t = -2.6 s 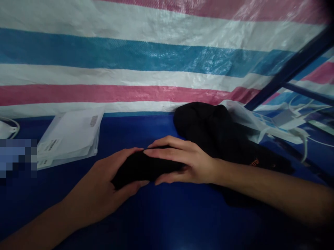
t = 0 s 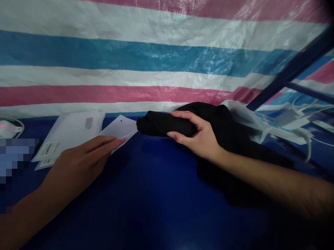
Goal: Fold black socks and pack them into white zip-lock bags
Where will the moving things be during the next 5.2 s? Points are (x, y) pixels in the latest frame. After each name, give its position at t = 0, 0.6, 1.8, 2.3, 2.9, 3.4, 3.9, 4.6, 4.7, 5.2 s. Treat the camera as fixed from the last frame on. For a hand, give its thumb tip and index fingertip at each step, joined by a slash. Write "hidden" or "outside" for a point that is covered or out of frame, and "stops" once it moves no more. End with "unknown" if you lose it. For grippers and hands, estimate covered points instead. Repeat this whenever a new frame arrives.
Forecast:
black sock: (164, 124) (164, 126) (161, 132) (161, 133) stops
left hand: (107, 152)/(122, 143) (108, 151)/(122, 142) (112, 147)/(118, 139) (113, 146)/(119, 139) (113, 147)/(119, 136) (111, 147)/(121, 139) (113, 147)/(118, 138) (114, 148)/(114, 144) (113, 147)/(114, 143) (113, 146)/(119, 146)
right hand: (168, 135)/(170, 115) (167, 137)/(169, 117) (165, 143)/(165, 122) (165, 143)/(164, 123) stops

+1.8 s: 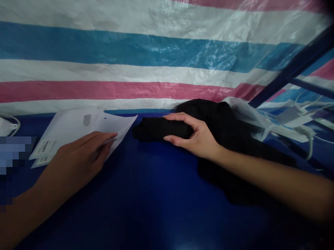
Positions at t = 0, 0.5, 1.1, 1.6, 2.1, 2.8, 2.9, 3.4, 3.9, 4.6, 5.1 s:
black sock: (161, 129) (161, 130) (160, 131) (160, 132) (160, 133) (160, 133) (160, 133) (159, 132) (162, 127) (154, 146) (150, 140)
white zip-lock bag: (111, 132) (113, 131) (114, 132) (113, 132) (114, 133) (115, 133) (115, 134) (116, 131) (116, 126) (123, 132) (126, 132)
left hand: (110, 145)/(117, 136) (111, 144)/(118, 136) (111, 144)/(118, 134) (109, 145)/(120, 136) (111, 144)/(117, 136) (112, 145)/(112, 141) (111, 144)/(112, 141) (111, 144)/(118, 143) (108, 144)/(117, 133) (112, 142)/(118, 133) (120, 152)/(136, 132)
right hand: (165, 140)/(165, 119) (165, 141)/(164, 120) (164, 142)/(163, 121) (164, 143)/(163, 122) (164, 144)/(163, 123) (164, 145)/(162, 123) (164, 144)/(162, 123) (164, 143)/(163, 122) (166, 137)/(167, 117) (165, 162)/(158, 139) (164, 157)/(152, 147)

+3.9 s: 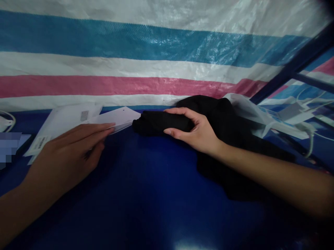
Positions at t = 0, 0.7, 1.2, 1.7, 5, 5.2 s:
black sock: (161, 123) (153, 141) (149, 136) (147, 135) (144, 147) (161, 130)
white zip-lock bag: (114, 122) (121, 128) (124, 128) (125, 127) (144, 141) (145, 137)
left hand: (105, 140)/(115, 129) (109, 138)/(115, 130) (118, 149)/(134, 128) (122, 155)/(141, 134) (129, 168)/(148, 162) (127, 157)/(141, 151)
right hand: (165, 133)/(166, 113) (164, 159)/(156, 135) (163, 153)/(150, 143) (162, 147)/(150, 144) (159, 160)/(153, 159) (153, 184)/(146, 155)

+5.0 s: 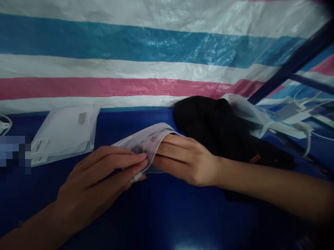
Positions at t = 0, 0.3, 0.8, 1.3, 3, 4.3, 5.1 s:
black sock: (141, 150) (158, 132) (139, 140) (142, 141) (128, 155) (137, 159) (152, 132)
white zip-lock bag: (141, 144) (142, 140) (141, 138) (146, 137) (129, 152) (137, 157) (150, 126)
left hand: (126, 170)/(145, 165) (124, 160)/(138, 154) (127, 163)/(139, 156) unknown
right hand: (156, 163)/(151, 162) (150, 187)/(143, 158) (153, 166)/(147, 155) (149, 174)/(148, 167) (159, 164)/(151, 132) (161, 180)/(147, 149) (166, 148)/(166, 132)

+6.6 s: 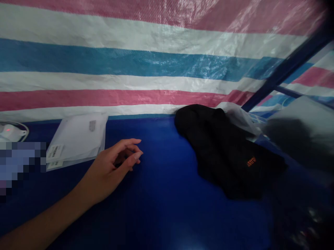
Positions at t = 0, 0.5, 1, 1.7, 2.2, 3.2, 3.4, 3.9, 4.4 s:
black sock with orange logo: (226, 151) (226, 151) (226, 151) (219, 152) (206, 149) (149, 168) (135, 175) (146, 162) (140, 151)
left hand: (138, 155)/(141, 143) (139, 154)/(141, 143) (139, 154)/(141, 144) (138, 154)/(140, 141) (139, 153)/(138, 138) (108, 137)/(104, 120) (98, 129)/(95, 115) unknown

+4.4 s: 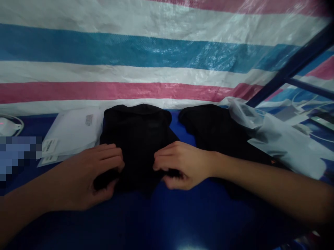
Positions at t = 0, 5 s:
right hand: (160, 178)/(161, 177) (170, 172)/(151, 163)

